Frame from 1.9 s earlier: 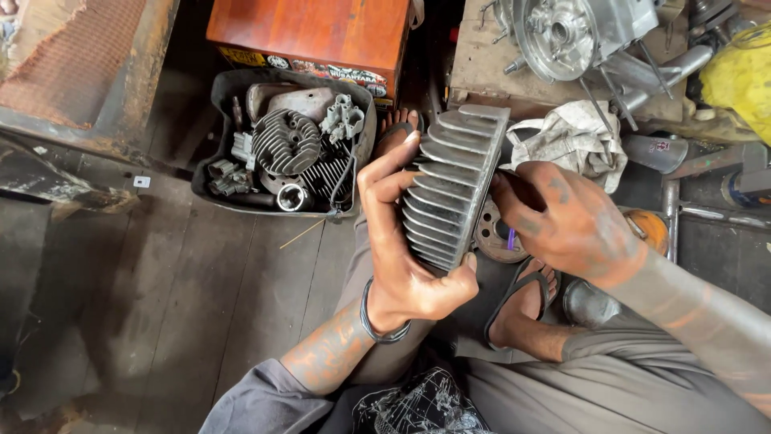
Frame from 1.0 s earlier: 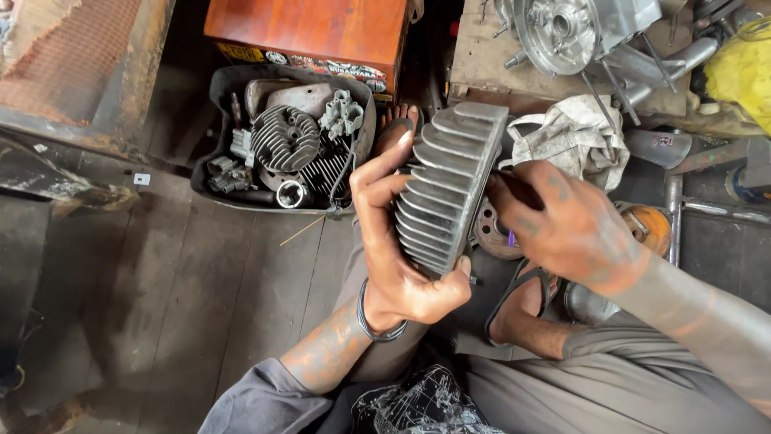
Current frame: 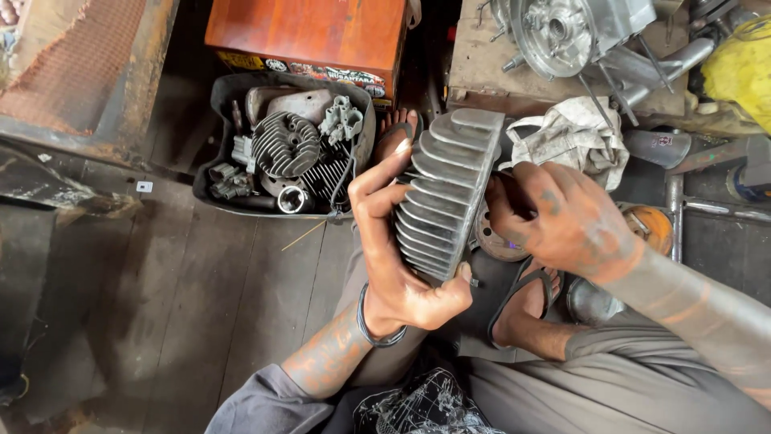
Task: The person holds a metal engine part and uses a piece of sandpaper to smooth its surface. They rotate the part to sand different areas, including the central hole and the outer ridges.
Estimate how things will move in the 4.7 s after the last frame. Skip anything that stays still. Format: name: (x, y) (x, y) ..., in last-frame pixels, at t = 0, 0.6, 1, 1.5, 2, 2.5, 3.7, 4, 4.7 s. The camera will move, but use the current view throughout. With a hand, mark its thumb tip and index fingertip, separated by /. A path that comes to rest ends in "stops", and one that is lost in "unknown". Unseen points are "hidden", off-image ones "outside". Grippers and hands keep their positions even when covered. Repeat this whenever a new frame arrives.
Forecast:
folded reddish sandpaper: (514, 197) hidden hidden hidden (482, 228) hidden hidden hidden (517, 173)
left hand: (462, 266)/(414, 193) (457, 261)/(408, 184) (455, 255)/(410, 186) (453, 248)/(409, 180) (449, 262)/(413, 187) (460, 265)/(416, 190) (449, 265)/(417, 189) (455, 253)/(412, 176) (460, 251)/(424, 171)
right hand: (515, 191)/(492, 191) (497, 225)/(476, 211) (510, 218)/(483, 202) (498, 224)/(476, 212) (496, 242)/(490, 244) (495, 224)/(484, 227) (486, 225)/(473, 221) (500, 202)/(477, 187) (529, 211)/(507, 191)

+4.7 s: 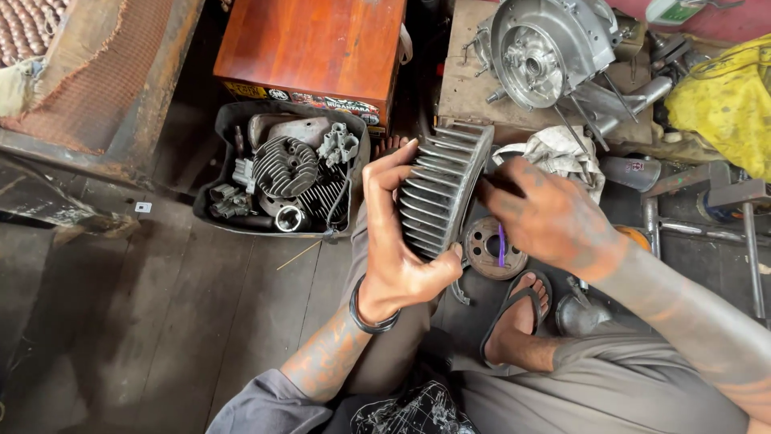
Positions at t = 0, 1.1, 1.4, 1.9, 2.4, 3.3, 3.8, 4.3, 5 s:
finned metal cylinder head: (443, 193) (424, 191) (434, 193) (441, 191) (439, 192) (431, 193) stops
folded reddish sandpaper: (501, 184) (494, 189) (492, 191) (494, 186) (495, 192) (489, 196) (474, 222) (459, 229) (464, 226)
left hand: (452, 246)/(419, 175) (433, 243)/(393, 177) (441, 255)/(406, 186) (445, 250)/(415, 180) (445, 254)/(412, 185) (440, 255)/(402, 187) (439, 251)/(401, 183) (435, 260)/(397, 194) (437, 260)/(398, 191)
right hand: (513, 219)/(493, 200) (490, 211)/(469, 196) (497, 216)/(481, 204) (504, 209)/(491, 201) (508, 199)/(488, 199) (499, 207)/(471, 197) (463, 229)/(459, 227) (469, 234)/(458, 235) (475, 221)/(458, 204)

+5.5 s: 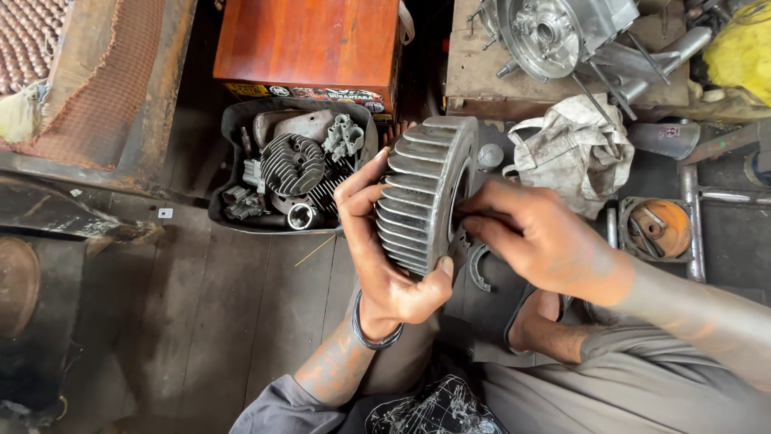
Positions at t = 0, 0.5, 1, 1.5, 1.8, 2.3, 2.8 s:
folded reddish sandpaper: (472, 217) (474, 221) (478, 216) (471, 220) (467, 223) (485, 216) (494, 193)
left hand: (440, 260)/(393, 191) (435, 267)/(392, 195) (439, 269)/(397, 198) (444, 264)/(395, 197) (435, 263)/(391, 193) (434, 272)/(393, 207) (441, 266)/(395, 203)
right hand: (468, 223)/(462, 220) (470, 228)/(461, 232) (472, 224)/(463, 222) (480, 207)/(467, 210) (475, 225)/(469, 230) (469, 227)/(463, 227) (490, 199)/(473, 191)

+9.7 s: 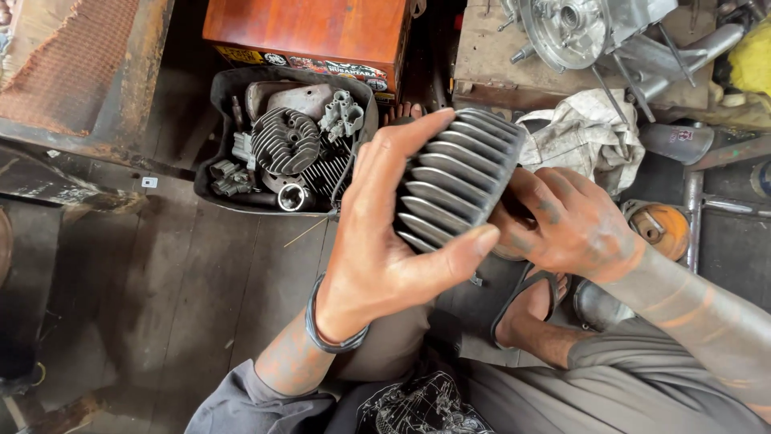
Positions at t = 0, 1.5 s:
finned metal cylinder head: (458, 181) (440, 178)
left hand: (485, 232)/(444, 121) (464, 227)/(417, 117)
right hand: (491, 220)/(487, 202) (489, 227)/(467, 206)

